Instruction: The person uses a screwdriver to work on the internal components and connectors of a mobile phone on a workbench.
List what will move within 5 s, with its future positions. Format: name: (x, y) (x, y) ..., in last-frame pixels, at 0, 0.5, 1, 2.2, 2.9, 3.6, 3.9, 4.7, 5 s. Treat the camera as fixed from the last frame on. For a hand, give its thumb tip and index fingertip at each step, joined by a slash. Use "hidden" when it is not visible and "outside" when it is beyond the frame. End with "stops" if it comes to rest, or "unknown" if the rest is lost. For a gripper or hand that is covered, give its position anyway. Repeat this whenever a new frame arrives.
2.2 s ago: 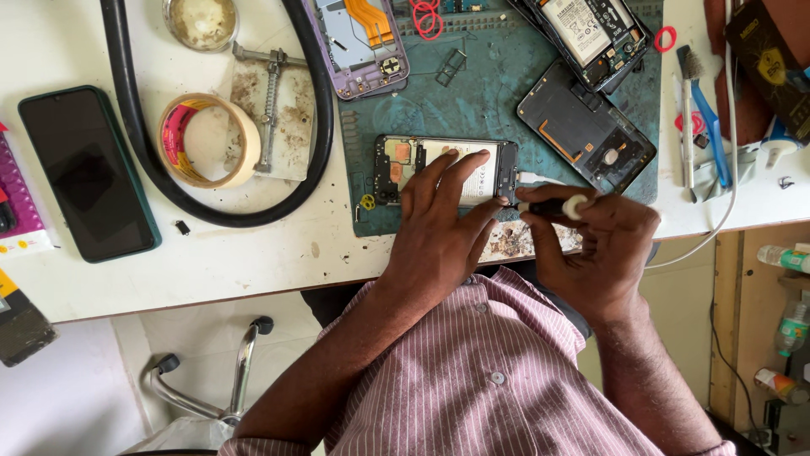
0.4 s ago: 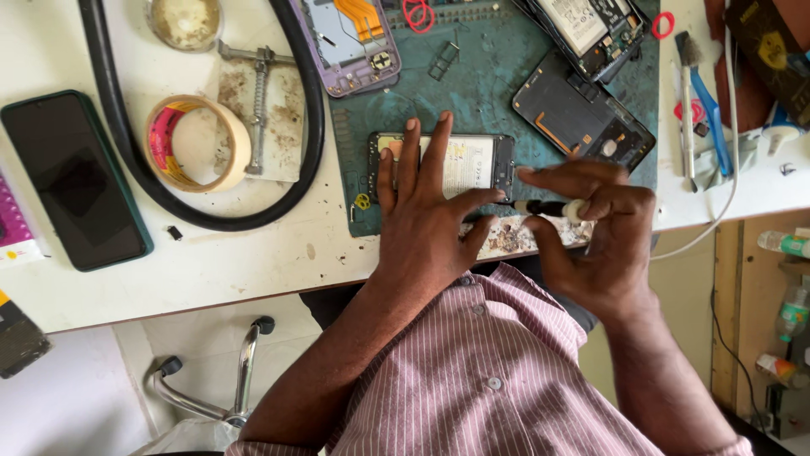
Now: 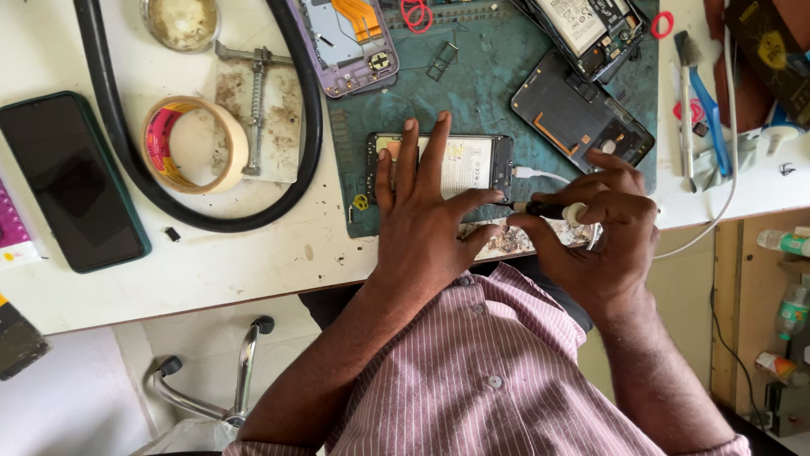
black and cream screwdriver: (548, 209) (555, 204) (699, 154) (687, 162) (675, 162) (642, 153) (597, 145) (584, 154) (577, 168)
left hand: (498, 235)/(493, 202) (501, 234)/(497, 202) (500, 220)/(496, 203) (501, 221)/(506, 190) (511, 184)/(514, 151) (503, 185)/(505, 134) (508, 184)/(491, 115) (503, 179)/(483, 121) (518, 203)/(510, 139)
right hand: (519, 213)/(585, 210) (523, 211)/(597, 196) (671, 164)/(800, 144) (661, 162)/(762, 149) (651, 162)/(746, 148) (631, 152)/(722, 143) (579, 151)/(654, 149) (562, 161)/(631, 164) (554, 176)/(626, 182)

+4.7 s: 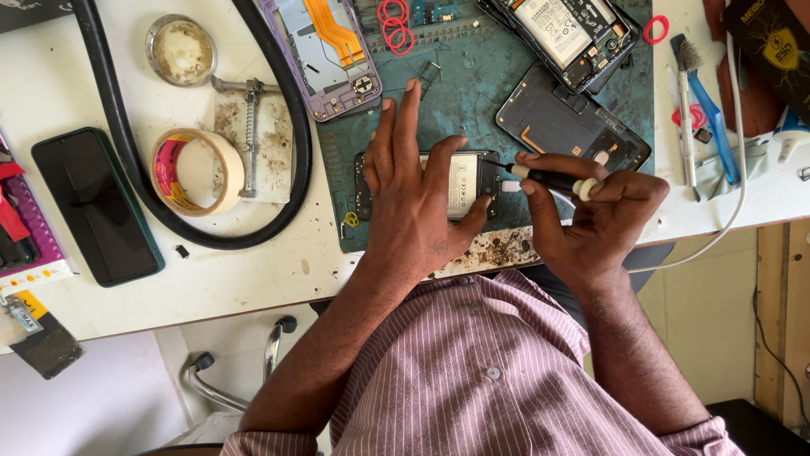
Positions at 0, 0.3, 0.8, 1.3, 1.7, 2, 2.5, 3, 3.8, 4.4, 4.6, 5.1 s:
black and cream screwdriver: (547, 177) (538, 192) (542, 204) (536, 207) (536, 208) stops
left hand: (480, 199)/(455, 145) (494, 223)/(481, 162) stops
right hand: (529, 184)/(591, 188) (520, 199)/(582, 207) (523, 208)/(585, 217) (517, 211)/(576, 220) (517, 213)/(577, 222) (518, 212)/(575, 222) (516, 214)/(577, 224) (513, 215)/(569, 228) (517, 213)/(573, 223) (516, 211)/(574, 223) (518, 210)/(576, 221) (513, 213)/(569, 225)

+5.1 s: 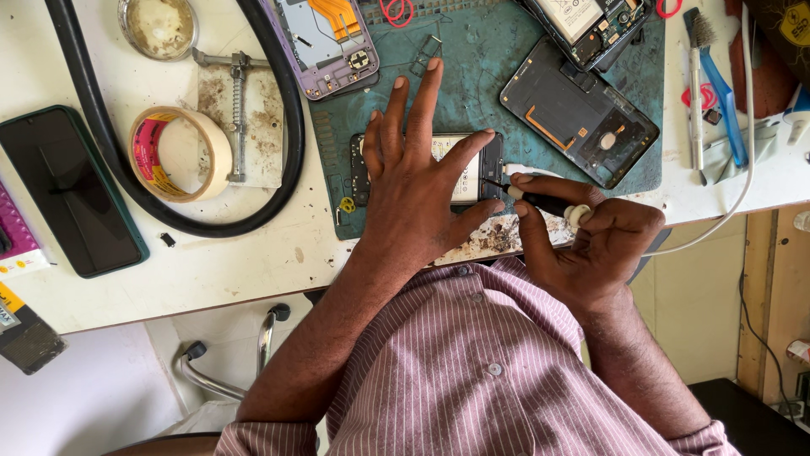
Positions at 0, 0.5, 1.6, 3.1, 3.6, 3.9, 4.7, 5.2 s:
black and cream screwdriver: (542, 200) (541, 202) (641, 173) (662, 188) (631, 190) (625, 192) (624, 173) (565, 179)
left hand: (505, 209)/(486, 143) (506, 209)/(486, 144) (509, 211)/(493, 188) (493, 160)/(484, 142) (486, 159)/(471, 154) (484, 161)/(467, 156) (508, 181)/(490, 181) (506, 190)/(500, 174)
right hand: (522, 203)/(585, 217) (523, 201)/(584, 216) (625, 182)/(713, 192) (640, 179)/(747, 182) (608, 177)/(730, 190) (602, 182)/(721, 195) (600, 165)/(713, 164) (548, 183)/(613, 180)

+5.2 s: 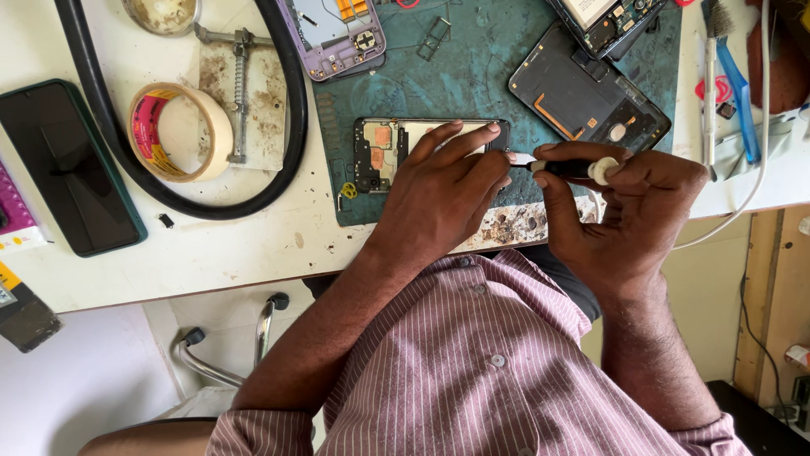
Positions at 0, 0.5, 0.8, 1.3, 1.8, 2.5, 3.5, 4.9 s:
black and cream screwdriver: (567, 167) (541, 175) (534, 171) (521, 170) (521, 162) (512, 162) (565, 181) (636, 83)
opened black phone with white battery: (432, 156) (432, 156) (432, 156) (432, 156) (432, 156) (432, 156) (432, 156) (468, 141)
white charging cable: (719, 228) (719, 228) (719, 228) (719, 228) (719, 228) (719, 228) (719, 228) (708, 246)
left hand: (507, 180)/(501, 164) (502, 186)/(496, 166) (500, 186)/(495, 163) (500, 185)/(489, 169) (498, 183)/(491, 131) (499, 187)/(497, 141) (502, 198)/(506, 139) (429, 166)/(425, 110)
right hand: (549, 172)/(616, 169) (533, 180)/(596, 178) (533, 179)/(595, 174) (531, 179)/(592, 174) (528, 169)/(597, 151) (512, 170)/(584, 151) (570, 172)/(627, 184) (505, 159)/(509, 134)

